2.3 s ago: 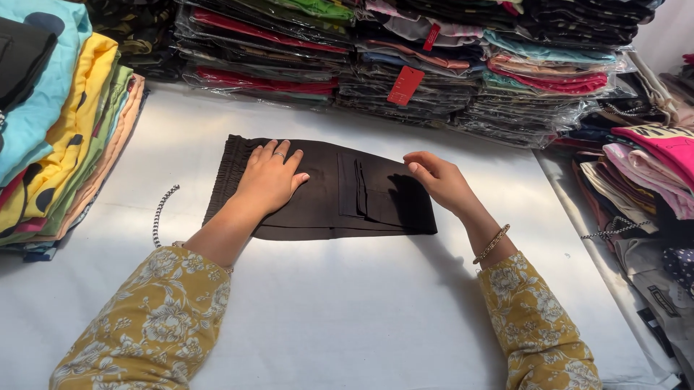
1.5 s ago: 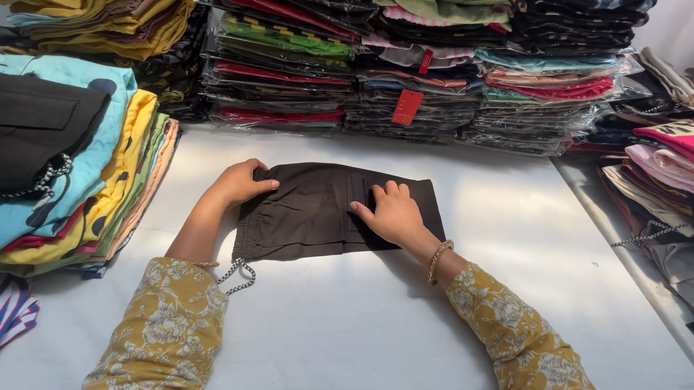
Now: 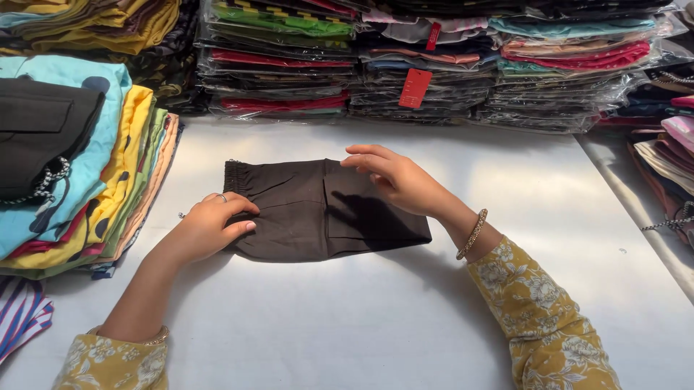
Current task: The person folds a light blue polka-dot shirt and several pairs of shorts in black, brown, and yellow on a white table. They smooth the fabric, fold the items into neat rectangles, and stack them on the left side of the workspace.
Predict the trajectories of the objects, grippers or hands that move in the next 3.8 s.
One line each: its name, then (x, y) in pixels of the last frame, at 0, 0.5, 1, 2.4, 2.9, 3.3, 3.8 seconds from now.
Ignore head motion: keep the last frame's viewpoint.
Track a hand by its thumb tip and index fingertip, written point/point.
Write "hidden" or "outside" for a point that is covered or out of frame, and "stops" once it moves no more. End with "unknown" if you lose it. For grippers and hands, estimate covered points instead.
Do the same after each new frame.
dark brown drawstring shorts: (320, 210) (316, 206) (324, 206) (386, 221) (357, 226) (339, 226) (336, 224)
left hand: (252, 226)/(254, 214) (249, 226)/(252, 210) (214, 193)/(220, 190) (356, 242)/(342, 230) (294, 188)/(311, 193) (303, 212)/(292, 183) (334, 222)/(328, 191)
right hand: (379, 185)/(353, 173) (361, 201)/(357, 175) (417, 190)/(428, 189) (458, 208)/(464, 207) (382, 178)/(390, 165) (375, 158)/(369, 153) (348, 206)/(349, 180)

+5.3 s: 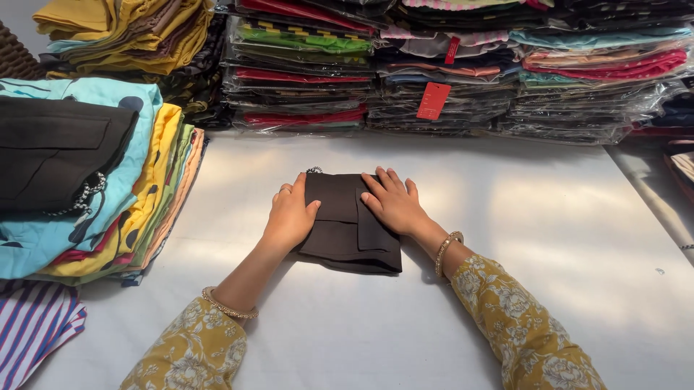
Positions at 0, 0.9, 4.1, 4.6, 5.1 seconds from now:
dark brown drawstring shorts: (349, 222) (400, 233) (474, 221) (423, 220) (532, 206)
yellow drawstring shorts: hidden hidden hidden (341, 257) (320, 271)
left hand: (317, 204)/(300, 176) (343, 216)/(348, 217) unknown
right hand: (365, 200)/(367, 177) (453, 236)/(432, 225) (356, 275)/(337, 251) (411, 197)/(425, 170) (485, 169)/(500, 126)

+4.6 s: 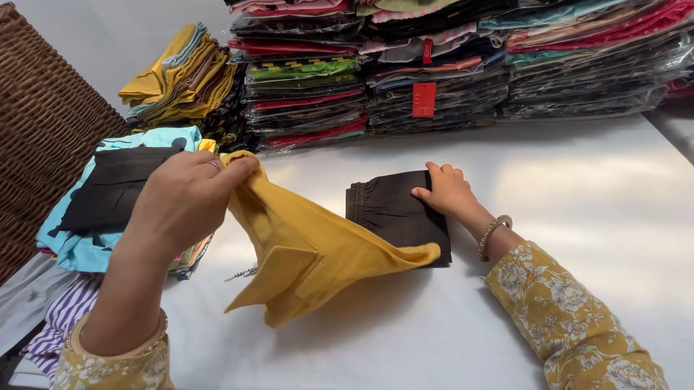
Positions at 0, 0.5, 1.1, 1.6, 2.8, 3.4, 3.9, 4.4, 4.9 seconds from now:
dark brown drawstring shorts: (398, 211) (437, 181) (389, 204) (103, 116) (113, 157) stops
yellow drawstring shorts: (307, 247) (316, 266) (340, 269) (340, 269) (348, 247) (371, 215) (372, 213) (361, 188) (339, 145)
left hand: (226, 180)/(245, 165) (296, 204)/(305, 190) (382, 194)/(388, 176) (91, 142)/(77, 128) (322, 242)/(341, 221) (264, 160)/(272, 160) (295, 203)/(275, 176) (263, 187)/(267, 167) (219, 173)/(206, 155)
right hand: (414, 193)/(429, 166) (451, 155)/(457, 111) (454, 144)/(463, 103) (411, 206)/(405, 190) (368, 234)/(358, 213) (483, 135)/(476, 134) (473, 201)/(475, 182) (484, 157)/(486, 153) (549, 120)/(554, 113)

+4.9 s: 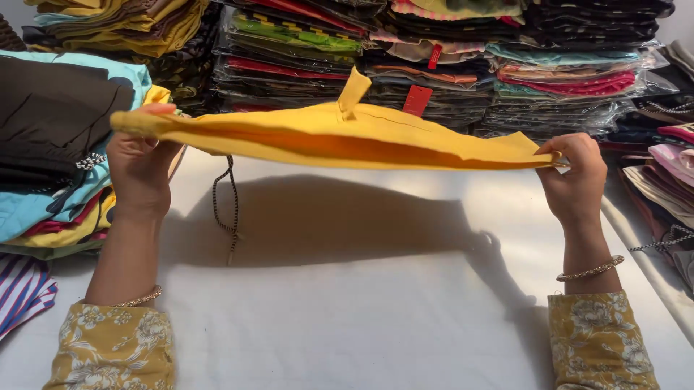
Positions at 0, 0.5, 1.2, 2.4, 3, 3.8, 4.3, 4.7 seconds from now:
yellow drawstring shorts: (342, 139) (361, 227) (371, 230) (305, 222) (334, 216) (347, 224) (346, 219) (346, 213)
left hand: (176, 141)/(162, 113) (222, 202)/(235, 202) (296, 215)/(287, 185) (357, 248)/(357, 224) (365, 260)/(362, 223) (294, 182)/(306, 204) (317, 206)/(307, 209) (311, 209)/(301, 214)
right hand: (535, 159)/(544, 154) (533, 226)/(521, 228) (501, 207)/(511, 189) (386, 232)/(373, 204) (435, 203)/(437, 201) (337, 172)/(343, 151) (391, 170)/(384, 171) (364, 202)/(362, 179)

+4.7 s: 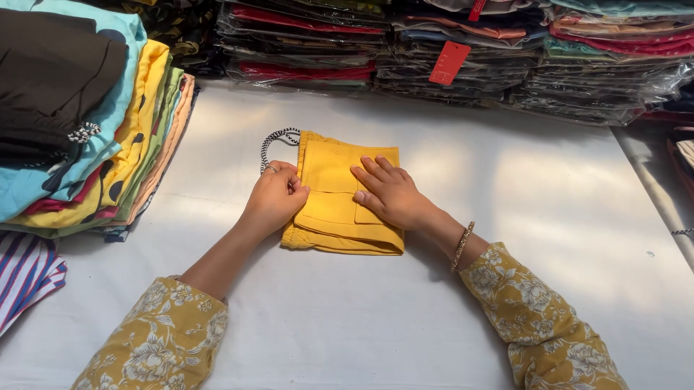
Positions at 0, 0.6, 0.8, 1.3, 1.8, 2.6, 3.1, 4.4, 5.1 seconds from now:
yellow drawstring shorts: (343, 195) (337, 190) (334, 189) (360, 166) (356, 178) (358, 183) (358, 181) outside outside
left hand: (306, 189)/(295, 194) (311, 189)/(288, 180) (321, 178)/(308, 153) (365, 205)/(392, 184) (349, 225)/(372, 200) (333, 185)/(345, 181) (368, 201)/(379, 184) outside outside
right hand: (362, 184)/(360, 159) (344, 261)/(329, 217) (359, 302)/(328, 276) (480, 143)/(467, 134) (433, 216)/(424, 197) (475, 214)/(472, 203) (377, 216)/(375, 212) (372, 235)/(362, 219) (371, 235)/(360, 219)

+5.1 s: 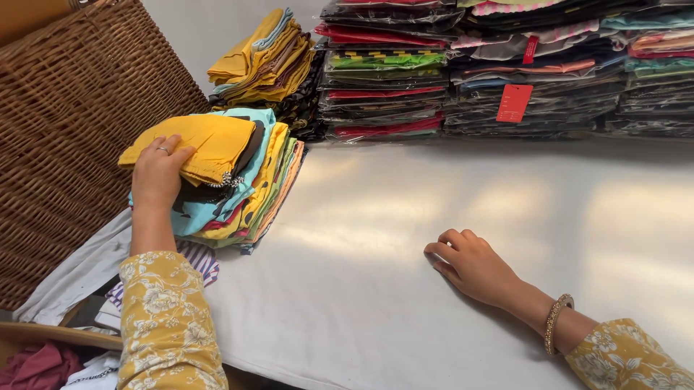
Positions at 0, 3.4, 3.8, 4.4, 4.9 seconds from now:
yellow drawstring shorts: (195, 146) (216, 145) stops
black drawstring shorts: hidden (443, 241) (446, 251) (493, 197) (411, 165)
right hand: (437, 267)/(427, 251) (538, 164)/(530, 154) (476, 247)/(469, 220) (599, 148)/(577, 129) (535, 182)/(541, 166)

